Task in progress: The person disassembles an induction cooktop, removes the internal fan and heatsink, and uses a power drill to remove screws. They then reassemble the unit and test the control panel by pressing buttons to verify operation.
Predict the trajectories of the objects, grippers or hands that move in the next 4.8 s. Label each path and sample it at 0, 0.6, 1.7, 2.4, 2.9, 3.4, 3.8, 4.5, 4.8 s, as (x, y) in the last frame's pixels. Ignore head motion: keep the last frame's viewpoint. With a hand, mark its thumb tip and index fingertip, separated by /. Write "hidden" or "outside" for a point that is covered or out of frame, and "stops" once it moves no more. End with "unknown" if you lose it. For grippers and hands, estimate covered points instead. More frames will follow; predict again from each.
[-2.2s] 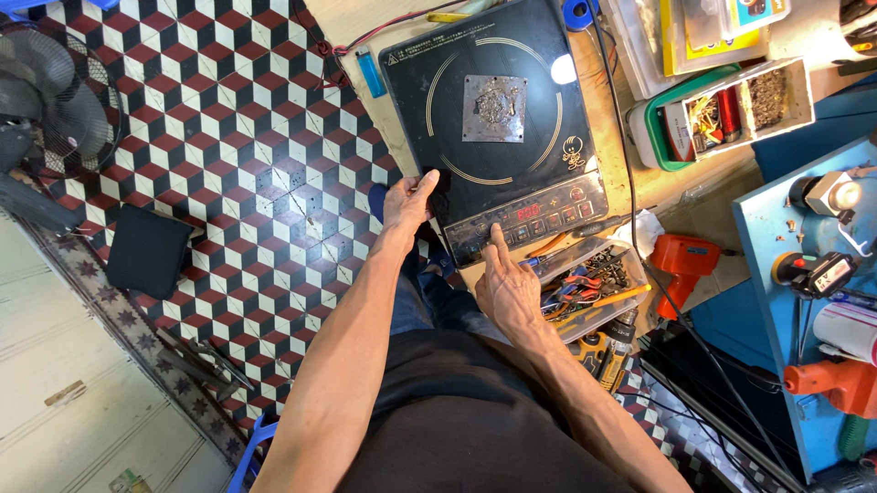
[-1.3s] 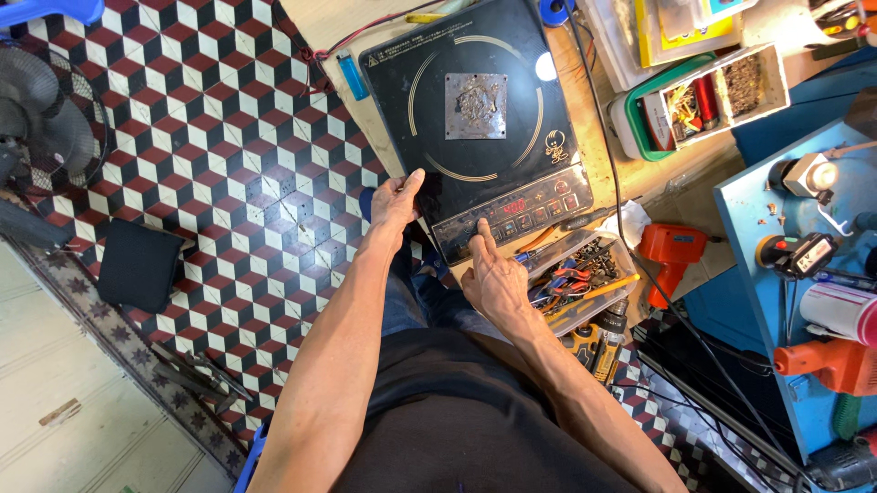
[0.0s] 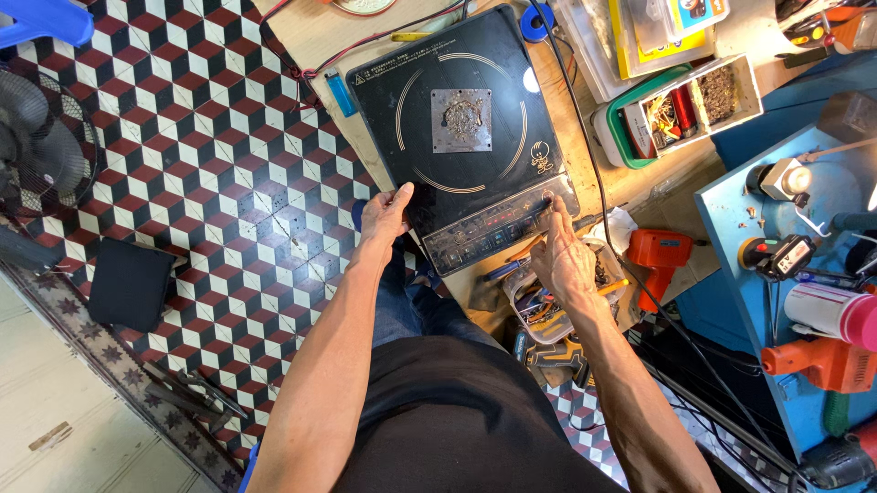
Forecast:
right hand: (540, 250)/(558, 207) (554, 264)/(568, 231) (549, 269)/(558, 245) (550, 271)/(557, 247) (543, 266)/(555, 243) (539, 268)/(555, 243) (544, 269)/(551, 250) (547, 277)/(555, 256) (550, 282)/(559, 257)

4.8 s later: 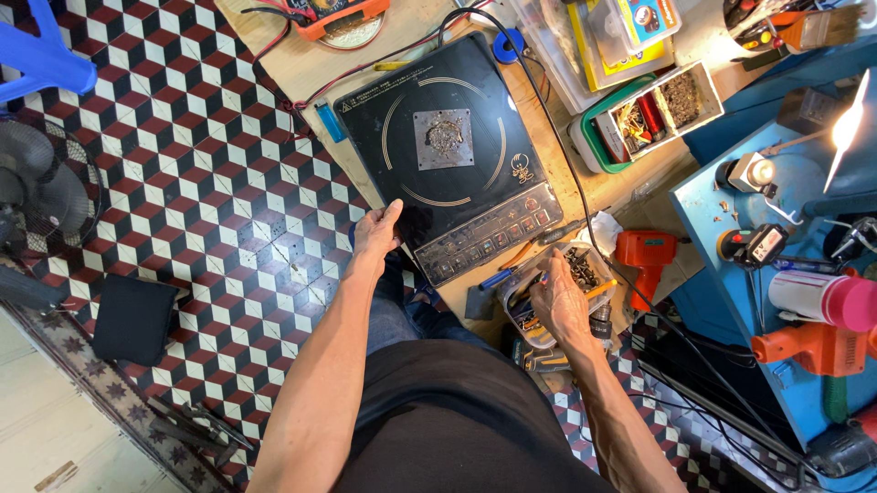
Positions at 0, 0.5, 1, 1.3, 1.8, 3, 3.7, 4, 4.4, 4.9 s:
left hand: (399, 199)/(398, 209) (397, 205)/(393, 218) (393, 208)/(386, 220) (354, 243)/(356, 248) (282, 320)/(302, 328) (416, 258)/(421, 260) stops
right hand: (540, 285)/(547, 260) (543, 308)/(555, 287) (522, 324)/(535, 306) (535, 302)/(551, 275) (547, 263)/(562, 236) (542, 220)/(553, 187) (531, 236)/(526, 216) (528, 239)/(525, 221) (523, 234)/(520, 218) (562, 212)/(571, 191)

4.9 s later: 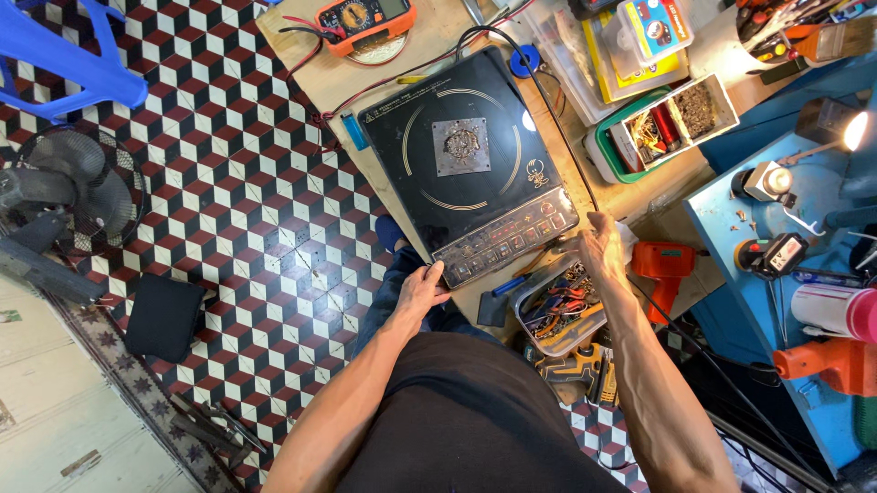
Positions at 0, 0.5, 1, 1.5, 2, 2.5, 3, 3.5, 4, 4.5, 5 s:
black induction cooktop: (467, 164) (464, 165) (464, 166) (465, 166) (464, 164) (462, 163) (462, 164) (458, 176) (448, 187) stops
left hand: (439, 263)/(444, 268) (427, 262)/(433, 269) (428, 261)/(433, 269) (432, 257)/(436, 263) (431, 253)/(436, 264) (429, 251)/(433, 262) (428, 256)/(433, 263) (355, 133)/(357, 135) (392, 106)/(389, 112) (389, 114)/(385, 124) (394, 112)/(394, 116)
right hand: (580, 225)/(590, 204) (563, 233)/(559, 221) (564, 253)/(576, 222) (550, 268)/(560, 236) (549, 270)/(558, 242) (547, 269)/(557, 240) (545, 283)/(557, 258) (492, 300)/(497, 295) (475, 279)/(464, 274) (468, 285)/(461, 280) (465, 285)/(459, 282)

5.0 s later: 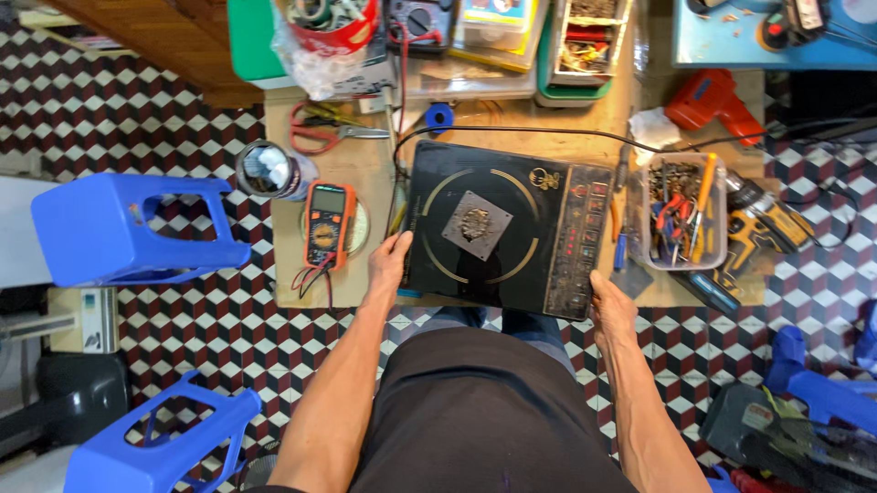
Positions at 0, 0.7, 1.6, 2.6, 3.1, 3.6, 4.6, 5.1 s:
black induction cooktop: (500, 230) (500, 230) (502, 232) (519, 216) stops
left hand: (410, 231)/(408, 230) (411, 231)/(408, 230) (413, 232)/(412, 232) (406, 311)/(397, 308) (445, 337)/(430, 333) (468, 328)/(464, 329) (468, 306)/(473, 312) (456, 304)/(459, 304)
right hand: (593, 269)/(583, 271) (594, 270)/(587, 275) (594, 272)/(589, 282) (690, 215)/(692, 220) (697, 171)/(692, 165) (709, 239)/(710, 236) (721, 158)/(720, 158) unknown

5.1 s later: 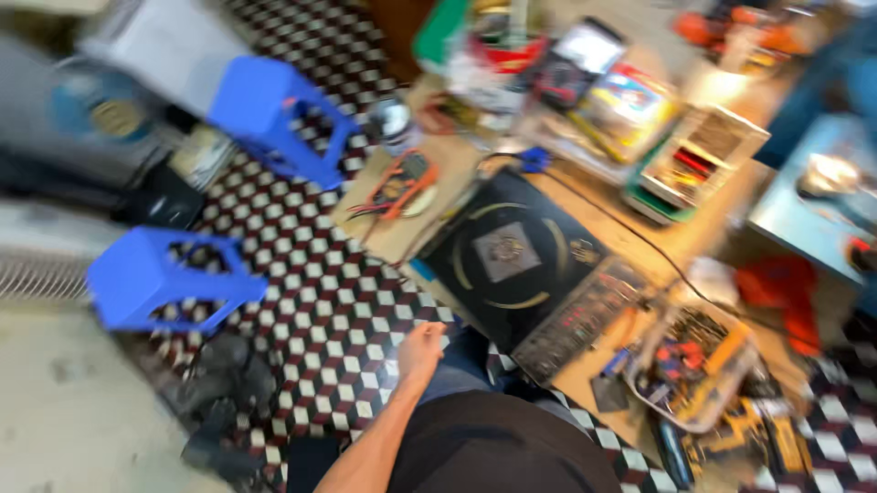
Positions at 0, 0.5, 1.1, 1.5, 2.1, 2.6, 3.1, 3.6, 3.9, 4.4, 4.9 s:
square metal plate with solder scraps: (507, 252) (507, 252) (507, 252) (507, 252) (507, 252) (507, 252) (513, 270) (473, 204) (397, 122) (391, 121) (390, 130)
metal tweezers: hidden hidden hidden hidden (546, 372) (531, 344) (530, 324) (507, 259) (434, 168) (434, 174) (576, 291)
left hand: (439, 322)/(443, 325) (457, 320)/(460, 326) (417, 196)/(392, 159) (429, 176)/(412, 130) (421, 236)/(423, 225) (476, 291)/(480, 266) (428, 297)/(423, 269) (382, 340)/(369, 326) (350, 329)/(334, 320) (336, 301)/(321, 291) (399, 266)/(406, 255)

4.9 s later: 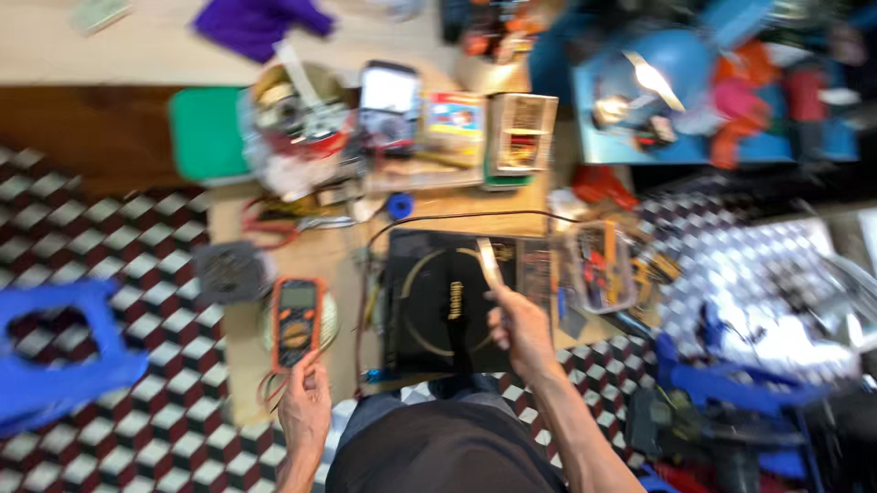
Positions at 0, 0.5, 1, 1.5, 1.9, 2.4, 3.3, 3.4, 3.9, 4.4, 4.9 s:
black induction cooktop: (460, 301) (460, 301) (454, 295) (453, 289) (451, 285) (451, 291) (450, 270) stops
metal tweezers: (489, 266) (594, 252) hidden hidden hidden hidden hidden hidden hidden hidden hidden
left hand: (322, 370)/(315, 355) (361, 344)/(350, 330) (372, 375)/(338, 367) (368, 365)/(340, 368) (359, 350)/(355, 356) (358, 354)/(354, 360) (656, 249)/(656, 227) (706, 224)/(709, 205) (777, 111)/(780, 105) (737, 114)/(733, 116) (734, 116)/(738, 110)
right hand: (503, 291)/(490, 298) (591, 272)/(598, 270) (533, 240)/(529, 227) (527, 226)/(532, 236) (522, 219)/(527, 233) (529, 229)/(527, 243) (775, 239)/(755, 241) (810, 210)/(788, 227) (758, 138)/(764, 143) (750, 140)/(751, 144) (747, 143)/(747, 147)

